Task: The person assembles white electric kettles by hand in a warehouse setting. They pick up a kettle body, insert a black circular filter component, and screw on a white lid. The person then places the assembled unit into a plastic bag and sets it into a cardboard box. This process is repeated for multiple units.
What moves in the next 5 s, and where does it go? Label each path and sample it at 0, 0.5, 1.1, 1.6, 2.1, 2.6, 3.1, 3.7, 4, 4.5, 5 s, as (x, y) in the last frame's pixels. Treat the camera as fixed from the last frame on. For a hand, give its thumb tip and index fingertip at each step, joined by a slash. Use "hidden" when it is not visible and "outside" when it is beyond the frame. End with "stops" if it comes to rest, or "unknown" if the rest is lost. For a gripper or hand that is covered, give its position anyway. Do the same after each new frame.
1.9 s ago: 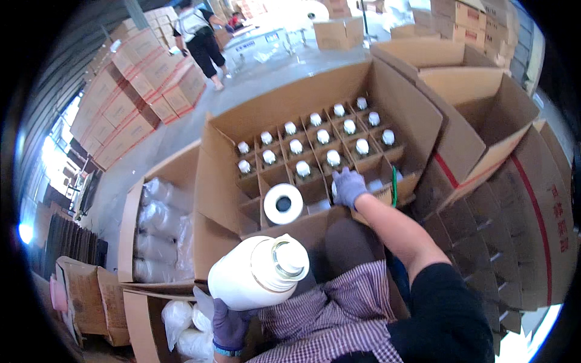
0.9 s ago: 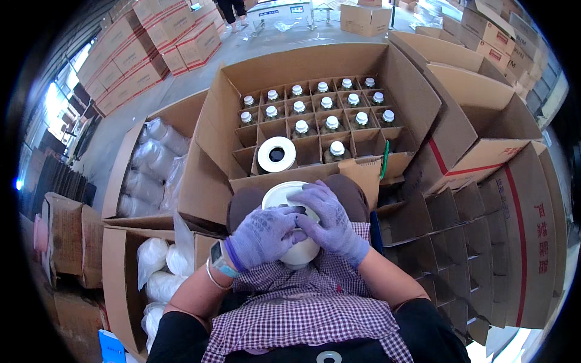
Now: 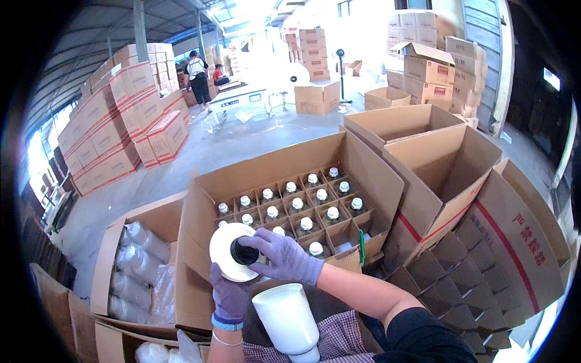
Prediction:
white round base ring: (235, 251) (241, 271) (272, 248) (273, 270) (258, 277) (231, 291) (226, 309) (261, 312) (225, 308) (230, 293) (245, 289)
black circular plug: (244, 250) (260, 266) (269, 249) (267, 274) (258, 279) (248, 284) (244, 306) (290, 312) (239, 298) (242, 288) (244, 286)
left hand: (214, 261)/(236, 244) (233, 288)/(233, 260) (289, 303)/(246, 243) (292, 311)/(272, 239) (279, 330)/(233, 261) (234, 309)/(244, 269) (257, 322)/(243, 281) (270, 338)/(238, 283) (266, 334)/(242, 285) (280, 319)/(237, 273) (277, 303)/(240, 265)
right hand: (254, 268)/(242, 239) (253, 281)/(257, 247) (267, 269)/(253, 236) (264, 285)/(252, 240) (257, 280)/(252, 261) (264, 301)/(242, 260) (263, 319)/(231, 302) (261, 302)/(260, 301) (243, 308)/(237, 279) (244, 294)/(240, 271) (244, 307)/(232, 277)

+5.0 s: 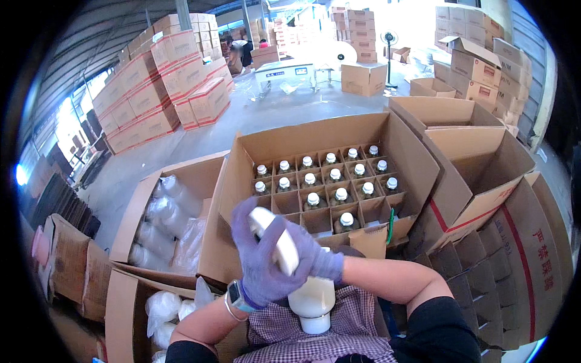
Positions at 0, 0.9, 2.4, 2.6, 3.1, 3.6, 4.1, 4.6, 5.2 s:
white kettle body: (312, 294) (312, 294) (312, 294) (312, 294) (301, 284) (310, 294) (303, 293) (302, 287) (330, 306)
white round base ring: (275, 240) (268, 243) (311, 215) (303, 233) (294, 248) (300, 257) (298, 258) (299, 254) (341, 276)
black circular plug: (274, 238) (279, 232) (312, 210) (303, 228) hidden hidden hidden hidden hidden
left hand: (302, 258)/(276, 213) (237, 220)/(279, 209) (306, 250)/(301, 212) (290, 247)/(294, 232) (278, 255)/(291, 253) (313, 283)/(310, 268) (278, 247)/(295, 255) (281, 261)/(275, 250) (303, 316)/(295, 291)
right hand: (269, 260)/(263, 229) (275, 242)/(271, 216) (307, 240)/(298, 210) (330, 219)/(319, 207) (312, 249)/(302, 250) (316, 252)/(301, 258) (302, 266)/(297, 256) (303, 284)/(291, 264) (316, 306)/(299, 281)

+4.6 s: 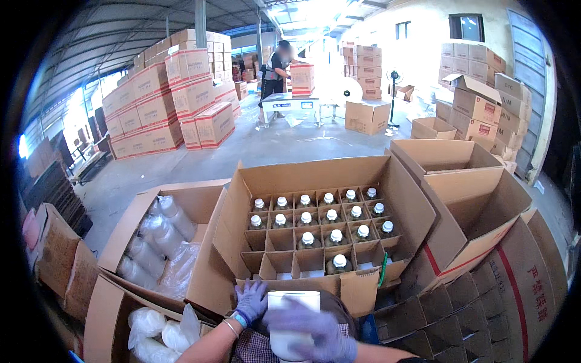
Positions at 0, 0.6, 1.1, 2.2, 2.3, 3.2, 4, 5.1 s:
white kettle body: (293, 325) (321, 339) (314, 351) (294, 358) (307, 362) outside (296, 320) (296, 320)
white round base ring: (294, 294) (335, 312) (331, 331) (299, 335) (310, 355) outside (295, 291) (295, 291)
black circular plug: hidden hidden hidden (299, 333) (311, 354) outside hidden hidden
green-handled tool: (382, 270) (382, 270) (382, 270) (400, 260) (366, 361) outside (382, 251) (381, 262)
clear plastic bag: (189, 325) (189, 325) (189, 325) (189, 325) (189, 325) (189, 325) (189, 325) (274, 201)
left hand: (274, 294)/(269, 283) (291, 350)/(285, 325) (296, 351)/(282, 327) (272, 340)/(284, 328) (280, 345)/(299, 335) (277, 358)/(288, 346) (229, 350)/(202, 328) (232, 195)/(264, 179)
right hand: (295, 321)/(285, 302) (305, 343)/(291, 317) (305, 340)/(294, 321) (400, 247)/(391, 245) (352, 353)/(335, 342) outside (383, 252)/(389, 250) (296, 255)/(301, 244)

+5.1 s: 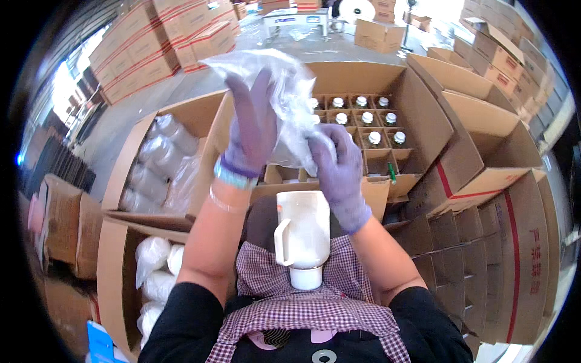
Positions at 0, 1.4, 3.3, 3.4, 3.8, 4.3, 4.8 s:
white kettle body: (303, 229) (397, 205) hidden hidden hidden hidden hidden
white round base ring: (302, 193) (405, 175) hidden hidden hidden hidden hidden
clear plastic bag: (280, 98) (350, 174) hidden hidden hidden hidden hidden
white kettle body: hidden hidden (152, 242) (155, 244) (215, 210) (267, 200) (283, 225)
white cup cap: hidden hidden (217, 222) (224, 222) (334, 147) (350, 166) (350, 166)
white round base ring: hidden hidden (116, 248) (113, 250) (170, 218) (211, 200) (234, 219)
left hand: (233, 81)/(270, 70) (369, 273)/(373, 261) (132, 289)/(118, 285) (134, 290)/(119, 283) (173, 211)/(181, 200) (202, 212)/(215, 196) (237, 227)/(229, 210)
right hand: (307, 146)/(312, 135) (382, 255)/(426, 231) (229, 200)/(212, 211) (233, 194)/(206, 208) (332, 165)/(337, 132) (324, 209)/(320, 182) (338, 222)/(340, 201)

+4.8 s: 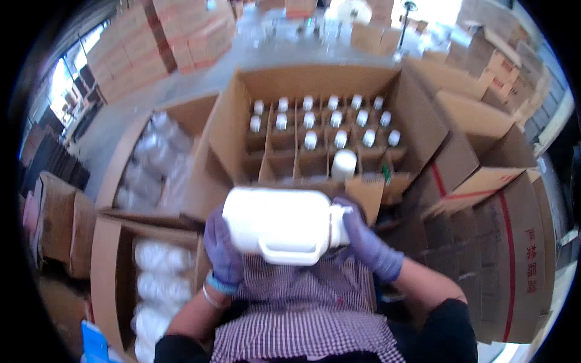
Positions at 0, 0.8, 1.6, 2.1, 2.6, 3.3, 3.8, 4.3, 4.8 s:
white kettle body: (278, 224) (398, 191) (322, 240) (313, 253) (289, 239) (261, 275) (265, 241) (253, 195) (261, 209)
white cup cap: (343, 164) (343, 164) (343, 164) (343, 164) (343, 164) (343, 164) (343, 164) (346, 168) (335, 224)
white round base ring: (228, 218) (282, 166) stops
glass liner with white stopper: (310, 140) (316, 139) (263, 250) (266, 270) (344, 253) (298, 282) (293, 247) (303, 186) (299, 205)
left hand: (231, 226)/(223, 208) (316, 146)/(307, 133) (283, 267)/(264, 203) (280, 282)/(268, 259) (271, 218)/(277, 194) (235, 249)/(256, 236) (231, 236)/(248, 230) (207, 213)/(220, 196) (217, 233)/(225, 215)
right hand: (334, 222)/(337, 200) (416, 230)/(437, 212) (386, 219)/(382, 181) (358, 221)/(354, 215) (336, 282)/(375, 206) (293, 319)/(301, 263) (290, 252)/(266, 209) (348, 177)/(347, 154) (330, 255)/(338, 203)

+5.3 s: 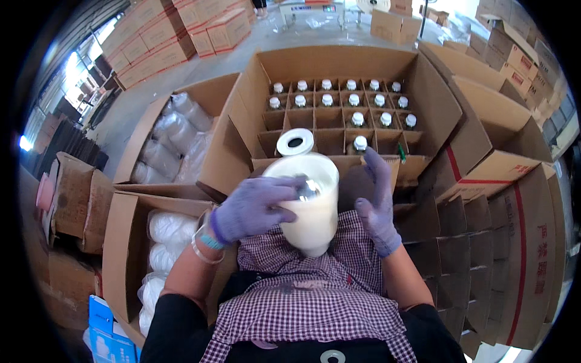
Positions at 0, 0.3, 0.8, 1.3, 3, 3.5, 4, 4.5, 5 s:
white kettle body: (307, 204) (316, 208) (313, 204) (313, 204) (313, 204) (307, 239) (314, 250) (342, 227) (336, 227)
white cup cap: (314, 250) (314, 249) (312, 249) (312, 249) (312, 249) hidden hidden hidden (292, 256)
white round base ring: (295, 142) (303, 140) (310, 115) (316, 115) (312, 158) (312, 217) (321, 223) (355, 203) (355, 206)
black circular plug: (295, 142) (301, 141) (319, 121) (334, 121) hidden hidden hidden hidden hidden
glass liner with white stopper: (307, 189) (322, 188) (319, 177) hidden hidden hidden hidden hidden hidden
left hand: (289, 219)/(293, 202) (310, 148)/(304, 131) (292, 110)/(311, 118) (317, 145)/(308, 122) (281, 172)/(279, 175) (342, 207)/(352, 208) (298, 244)/(309, 214) (325, 240)/(315, 212) (340, 266)/(328, 215)
right hand: (353, 201)/(372, 154) (326, 201)/(328, 179) (316, 135)/(322, 99) (322, 139)/(337, 107) (328, 188)/(328, 172) (307, 283)/(261, 264) (320, 275)/(280, 236) (333, 193)/(330, 189) (332, 196)/(331, 178)

